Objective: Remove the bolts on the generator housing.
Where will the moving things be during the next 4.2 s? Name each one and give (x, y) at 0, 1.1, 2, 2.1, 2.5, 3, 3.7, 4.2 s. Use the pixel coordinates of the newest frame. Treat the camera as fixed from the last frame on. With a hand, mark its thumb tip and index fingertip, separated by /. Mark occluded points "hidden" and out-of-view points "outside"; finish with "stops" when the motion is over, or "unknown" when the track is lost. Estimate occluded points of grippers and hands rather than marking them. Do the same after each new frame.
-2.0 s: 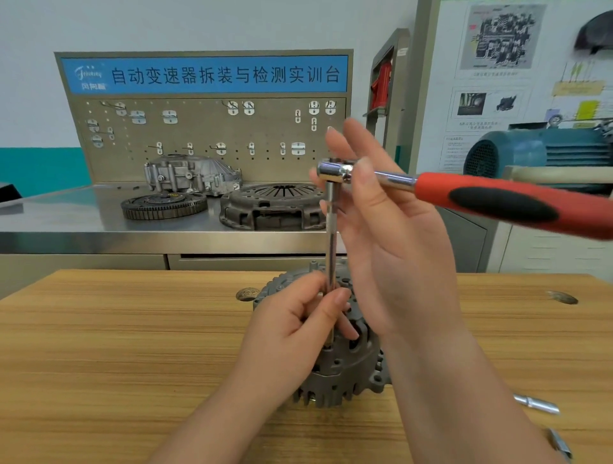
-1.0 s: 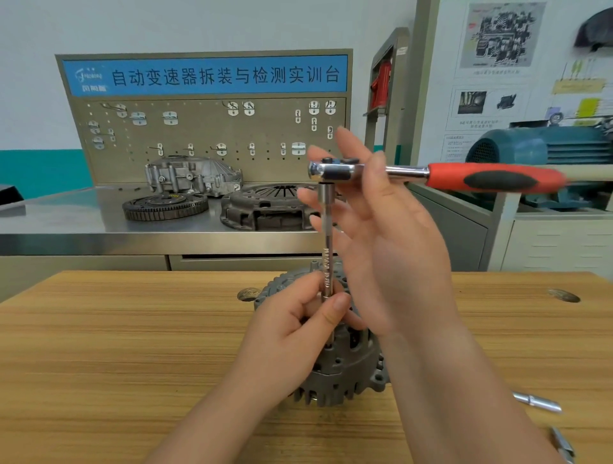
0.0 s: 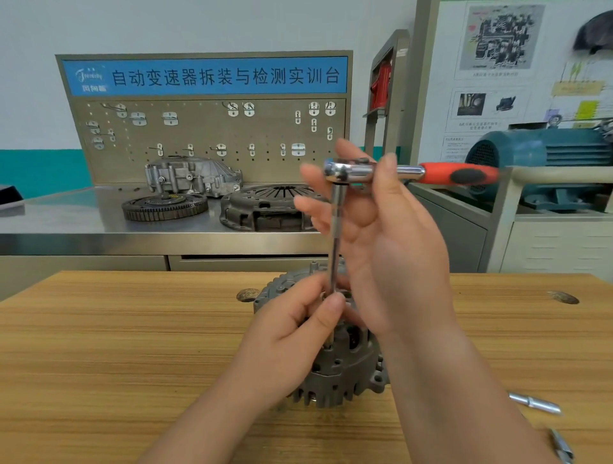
red-handled ratchet wrench with extension and socket: (405, 172) (388, 161) (397, 166) (399, 178) (398, 163) (401, 172) (402, 164) (403, 166)
left hand: (346, 293)/(366, 291) (337, 287)/(348, 298) (341, 287)/(347, 293) (343, 285)/(348, 289) (347, 286)/(359, 290) stops
right hand: (380, 155)/(329, 148) (358, 159)/(322, 139) (359, 156)/(328, 137) (338, 169)/(328, 132) (357, 156)/(328, 136) (347, 164)/(325, 134) (375, 153)/(322, 141) (381, 156)/(327, 144)

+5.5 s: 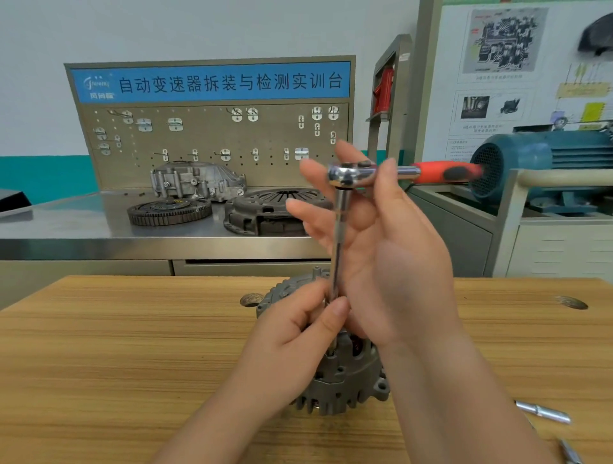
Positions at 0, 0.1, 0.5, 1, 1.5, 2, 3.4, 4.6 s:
red-handled ratchet wrench with extension and socket: (406, 172) (399, 168) (406, 169) (404, 171) (404, 170) (399, 169) (394, 164) (403, 176)
left hand: (346, 298)/(363, 296) (348, 300)/(363, 297) (345, 299)/(361, 311) (345, 296)/(361, 296) (345, 301)/(357, 306) (342, 299)/(359, 298) (342, 288)/(359, 287) (350, 293)/(353, 309)
right hand: (380, 163)/(329, 150) (378, 163)/(328, 150) (388, 166)/(325, 153) (384, 167)/(329, 151) (386, 166)/(325, 156) (375, 163)/(329, 153) (360, 156)/(302, 151) (352, 162)/(335, 124)

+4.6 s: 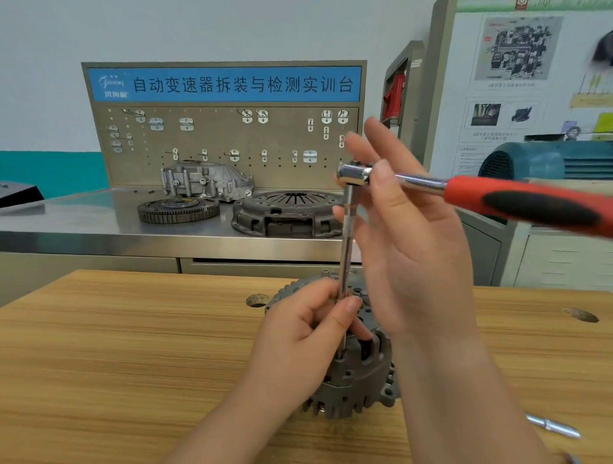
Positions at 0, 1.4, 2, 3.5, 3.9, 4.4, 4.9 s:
red-handled ratchet wrench with extension and socket: (420, 183) (412, 171) (423, 180) (427, 177) (424, 174) (427, 172) (422, 168)
left hand: (362, 297)/(362, 313) (360, 296)/(368, 292) (361, 301)/(369, 300) (354, 294)/(363, 316) (355, 289)/(373, 296) (357, 290)/(375, 304) (360, 295)/(377, 306)
right hand: (370, 167)/(354, 130) (362, 170)/(350, 137) (382, 161)/(349, 130) (410, 168)/(350, 147) (400, 159)/(347, 146) (409, 159)/(345, 149) (405, 161)/(346, 147)

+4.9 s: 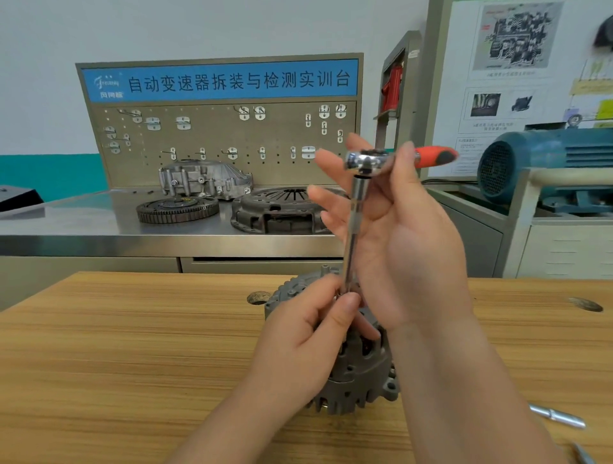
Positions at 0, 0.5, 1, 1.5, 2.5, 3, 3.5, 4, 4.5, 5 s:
red-handled ratchet wrench with extension and socket: (420, 157) (414, 157) (415, 154) (411, 153) (408, 167) (403, 166) (419, 163) (423, 160) (425, 158) (425, 154)
left hand: (359, 289)/(376, 300) (357, 291)/(372, 304) (354, 290)/(363, 308) (357, 289)/(373, 291) (360, 286)/(362, 302) (359, 295)/(365, 299) (365, 294)/(370, 305) (364, 290)/(366, 292) (359, 289)/(375, 291) (362, 294)/(378, 296)
right hand: (401, 149)/(341, 138) (390, 146)/(338, 132) (389, 144)/(342, 130) (375, 141)/(338, 129) (359, 156)/(345, 114) (354, 154)/(344, 115) (370, 147)/(348, 119) (378, 141)/(342, 122) (397, 142)/(343, 128) (409, 151)/(341, 133)

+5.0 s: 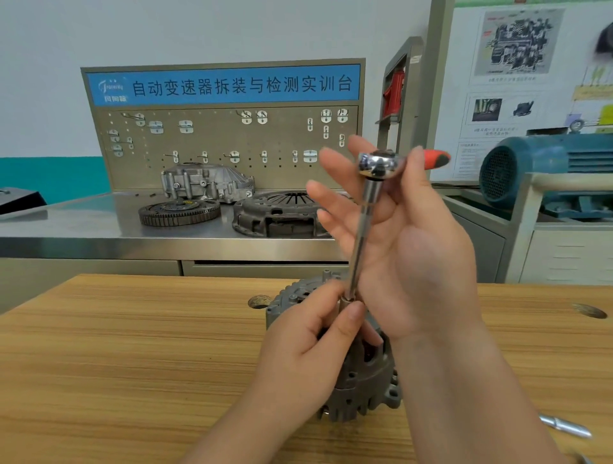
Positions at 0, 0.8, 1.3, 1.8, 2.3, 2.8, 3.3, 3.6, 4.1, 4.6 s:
right hand: (413, 157)/(344, 139) (382, 153)/(352, 124) (390, 149)/(342, 125) (396, 148)/(358, 130) (404, 152)/(358, 133) (403, 148)/(352, 130) (408, 152)/(354, 140) (378, 158)/(358, 123) (384, 151)/(355, 123) (402, 145)/(362, 122)

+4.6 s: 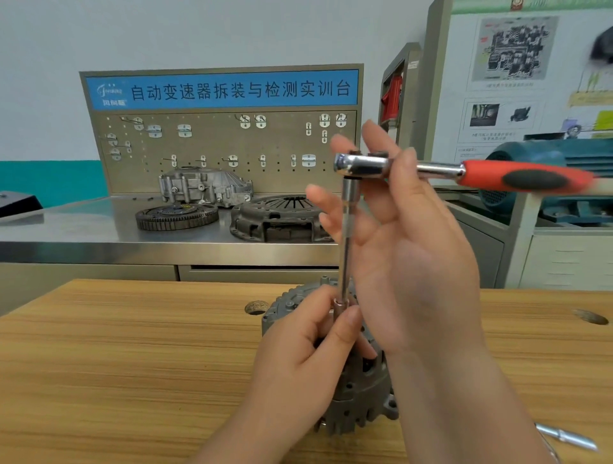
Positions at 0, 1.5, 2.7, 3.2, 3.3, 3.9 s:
red-handled ratchet wrench with extension and socket: (436, 169) (436, 166) (424, 173) (423, 170) (435, 167) (438, 172)
left hand: (362, 309)/(374, 304) (363, 311)/(375, 315) (368, 310)/(373, 307) (366, 310)/(369, 311) (361, 307)/(373, 310) (359, 305)/(370, 321)
right hand: (400, 149)/(359, 126) (412, 154)/(360, 137) (368, 154)/(363, 111) (376, 153)/(359, 113) (398, 142)/(351, 116) (415, 149)/(347, 136)

